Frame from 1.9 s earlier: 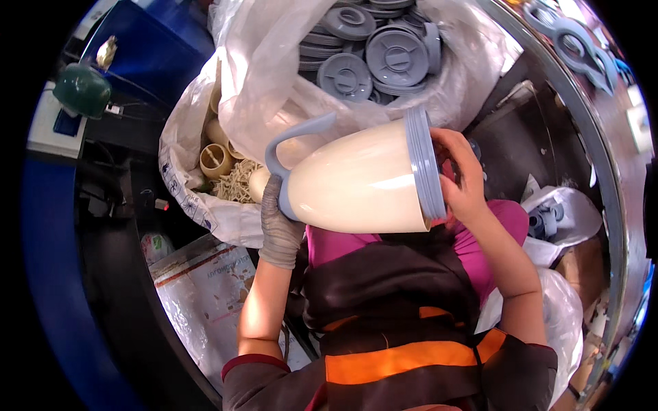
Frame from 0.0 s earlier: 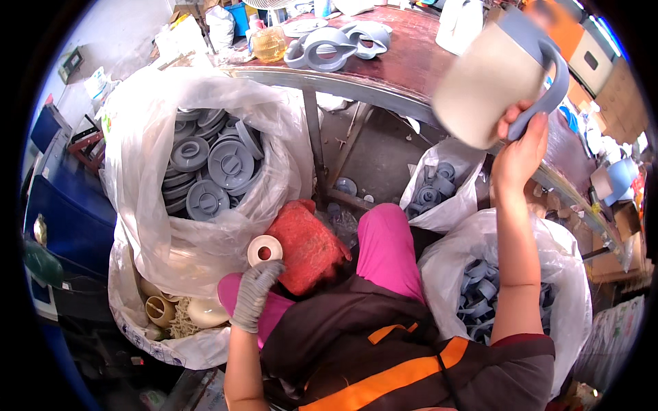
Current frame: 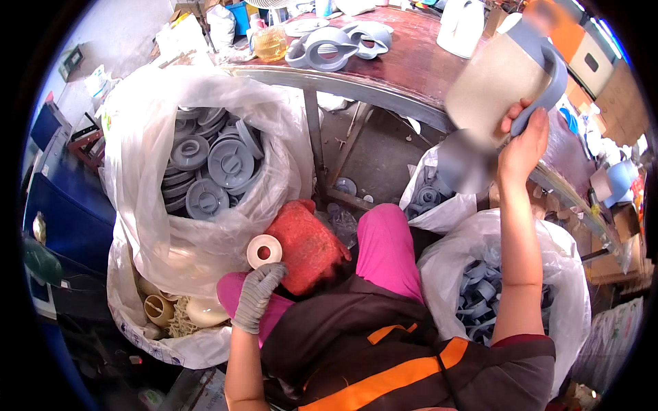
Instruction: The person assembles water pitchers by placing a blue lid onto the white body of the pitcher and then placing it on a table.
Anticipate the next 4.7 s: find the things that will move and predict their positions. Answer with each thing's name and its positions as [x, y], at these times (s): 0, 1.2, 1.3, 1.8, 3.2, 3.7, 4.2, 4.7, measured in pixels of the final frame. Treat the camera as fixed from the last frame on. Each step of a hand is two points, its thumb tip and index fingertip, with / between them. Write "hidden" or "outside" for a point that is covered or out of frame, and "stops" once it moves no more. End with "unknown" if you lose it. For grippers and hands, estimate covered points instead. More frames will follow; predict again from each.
cream pitcher with blue handle: [504, 84] [420, 52] [420, 52] hidden hidden hidden hidden hidden
plastic bag of blue pitcher tops: [504, 293] [504, 293] [504, 293] [500, 300] [490, 314] [497, 303] [478, 295] [468, 306]
left hand: [274, 271]/[282, 270] outside [433, 348]/[447, 339] [298, 240]/[306, 239] [348, 216]/[351, 216] [342, 216]/[346, 215] [328, 216]/[332, 217] [324, 214]/[327, 213]
right hand: [541, 110]/[516, 98] [313, 317]/[301, 312] [309, 316]/[298, 310] [444, 310]/[445, 307] [552, 296]/[556, 284] [581, 237]/[586, 218] [487, 196]/[496, 191] [501, 229]/[507, 219]

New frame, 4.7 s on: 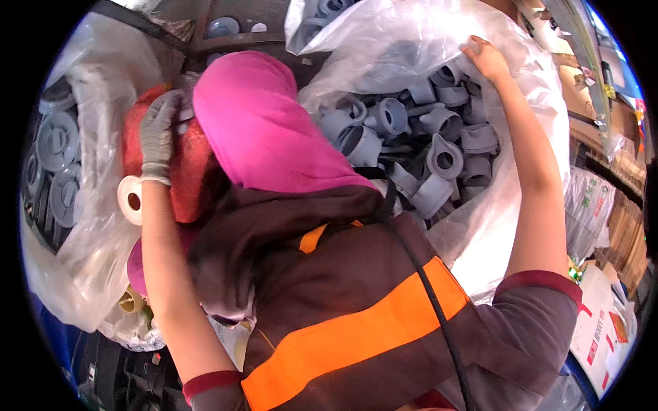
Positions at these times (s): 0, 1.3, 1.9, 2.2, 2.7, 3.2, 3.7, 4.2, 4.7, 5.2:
cream pitcher body: hidden [190, 362] [198, 294] [209, 306] [232, 311] [234, 305] [217, 288] [218, 277] [212, 316] [227, 290]
blue pitcher top with handle: hidden hidden hidden hidden hidden hidden hidden hidden [315, 132] [225, 211]
plastic bag of blue pitcher tops: [427, 144] [378, 200] stops
cream plastic sprue: hidden [176, 365] [168, 331] [163, 300] [161, 267] hidden hidden hidden hidden hidden
left hand: [175, 97]/[183, 90] [196, 362]/[194, 364] [152, 303]/[145, 283] [203, 324]/[166, 298] [201, 295]/[191, 277] [133, 357]/[142, 344] [142, 279]/[164, 275] [156, 255]/[155, 241] [164, 263]/[169, 222] [206, 242]/[206, 216]
right hand: [465, 48]/[474, 36] [178, 172]/[172, 167] [206, 283]/[145, 230] [226, 290]/[155, 219] [197, 262]/[194, 255] [210, 262]/[216, 258] [254, 99]/[257, 95] [366, 153]/[355, 137] [253, 72]/[263, 90] [194, 182]/[210, 162]

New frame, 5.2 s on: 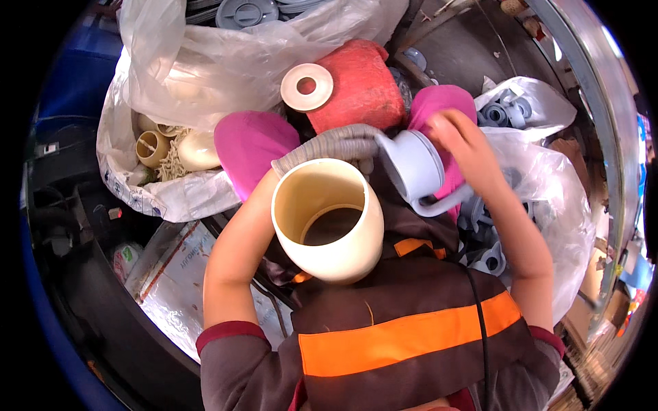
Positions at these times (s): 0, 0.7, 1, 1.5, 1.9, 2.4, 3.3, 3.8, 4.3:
cream pitcher body: [328, 221] [322, 213] [328, 225] [341, 223] [345, 221] [348, 232] [355, 245] [386, 217] [356, 91]
blue pitcher top with handle: [413, 167] [384, 157] [412, 138] [380, 103] [342, 119] [351, 140] [346, 166] [436, 138] [366, 44]
roll of tape: [306, 86] [306, 86] [306, 86] [306, 86] [306, 86] [306, 86] [306, 86] [316, 82] [248, 10]
left hand: [369, 170]/[383, 156] [290, 151]/[315, 140] [306, 161]/[327, 148] [320, 131]/[350, 129] [284, 118]/[325, 114] [313, 143]/[349, 133] [344, 191]/[344, 148] [340, 91]/[315, 62] [292, 30]/outside
right hand: [430, 132]/[431, 133] [398, 210]/[405, 193] [428, 190]/[436, 167] [447, 105]/[427, 93] [403, 104]/[388, 104] [402, 127]/[395, 120] [393, 155]/[389, 157] [493, 144]/[498, 173] [408, 73]/[393, 65]

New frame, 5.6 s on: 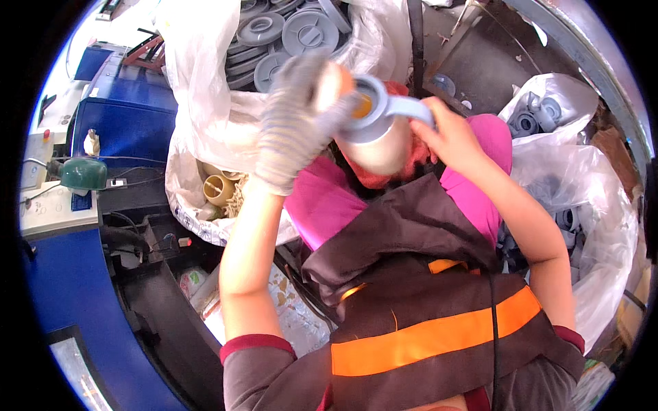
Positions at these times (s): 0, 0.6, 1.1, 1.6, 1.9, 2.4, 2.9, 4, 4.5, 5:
cream pitcher body: [377, 144] [386, 162] [345, 162] [315, 147] [326, 145] [335, 167] [349, 179] hidden [293, 299] [255, 295]
blue pitcher top with handle: [362, 108] [342, 119] [282, 166] [259, 178] [267, 172] [250, 181] [260, 187] hidden hidden hidden
round blue-grey pitcher base: [309, 34] [309, 34] [307, 34] [346, 50] [365, 109] [410, 147] [424, 169] hidden hidden hidden
roll of tape: [331, 88] hidden hidden hidden hidden hidden [348, 133] stops
left hand: [350, 99]/[326, 58] [346, 124]/[344, 120] [267, 163]/[286, 156] [247, 179]/[264, 166] [255, 172]/[273, 158] [239, 193]/[250, 168] [252, 200]/[255, 171] [272, 209]/[273, 202] [275, 300]/[263, 305] [233, 305]/[235, 307]
right hand: [420, 119]/[425, 107] [377, 111]/[377, 98] [323, 32]/[297, 24] [347, 51]/[338, 36] [391, 129]/[364, 84] [400, 133]/[385, 118] [420, 121]/[409, 116] [483, 15]/[482, 3] [450, 87]/[442, 80] [423, 109]/[417, 102]

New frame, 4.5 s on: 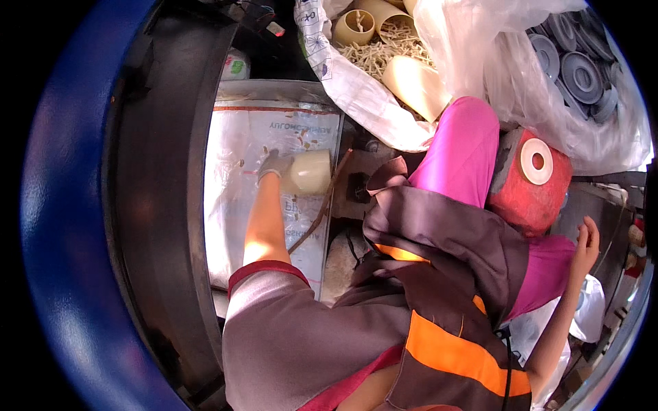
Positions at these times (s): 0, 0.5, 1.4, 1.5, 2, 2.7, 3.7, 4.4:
cream pitcher body: [307, 172] [287, 136] [491, 281] [491, 283] [497, 268] [491, 259] [478, 255] [482, 259]
blue pitcher top with handle: hidden hidden hidden hidden hidden hidden [547, 247] [550, 217]
left hand: [293, 157]/[275, 148] [259, 123]/[255, 126] [518, 255]/[532, 243] [516, 260]/[528, 249] [471, 57]/[454, 33] [524, 213]/[532, 216] [524, 224]/[531, 226] [533, 186]/[537, 202]
right hand: [585, 229]/[587, 220] [571, 219]/[572, 209] [520, 260]/[535, 241] [520, 263]/[536, 245] [533, 260]/[537, 254] [488, 321]/[488, 327] [539, 274]/[554, 251] [572, 246]/[557, 249]

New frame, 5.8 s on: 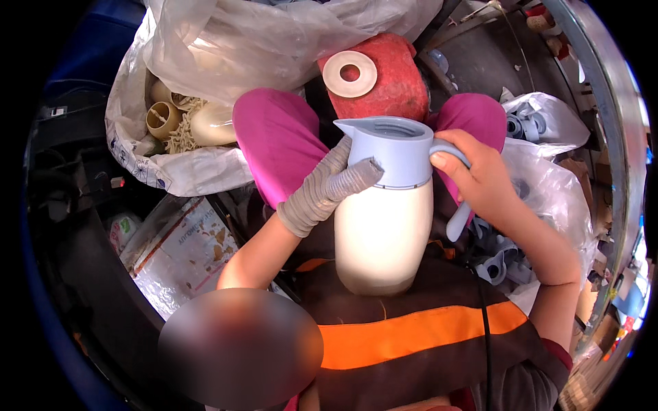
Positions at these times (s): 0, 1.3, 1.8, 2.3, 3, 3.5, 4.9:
cream pitcher body: [382, 234] [400, 90] [387, 85] [395, 96] [385, 130] [328, 132] [344, 94]
blue pitcher top with handle: [389, 152] [422, 49] [387, 40] [414, 60] [343, 64] [239, 109] [223, 98]
round blue-grey pitcher base: outside outside outside outside outside outside [436, 97]
roll of tape: [350, 74] [417, 10] outside [428, 22] [362, 53] [335, 69] hidden
left hand: [381, 164]/[390, 134] [418, 55]/outside outside [429, 45]/outside [350, 70]/[350, 64] [219, 115]/[247, 100] [208, 112]/[229, 83]
right hand: [434, 156]/[435, 141] [426, 80]/[432, 67] [433, 98]/[448, 87] [432, 101]/[445, 88] [398, 69]/[390, 65] [287, 2]/outside [419, 78]/[404, 68]

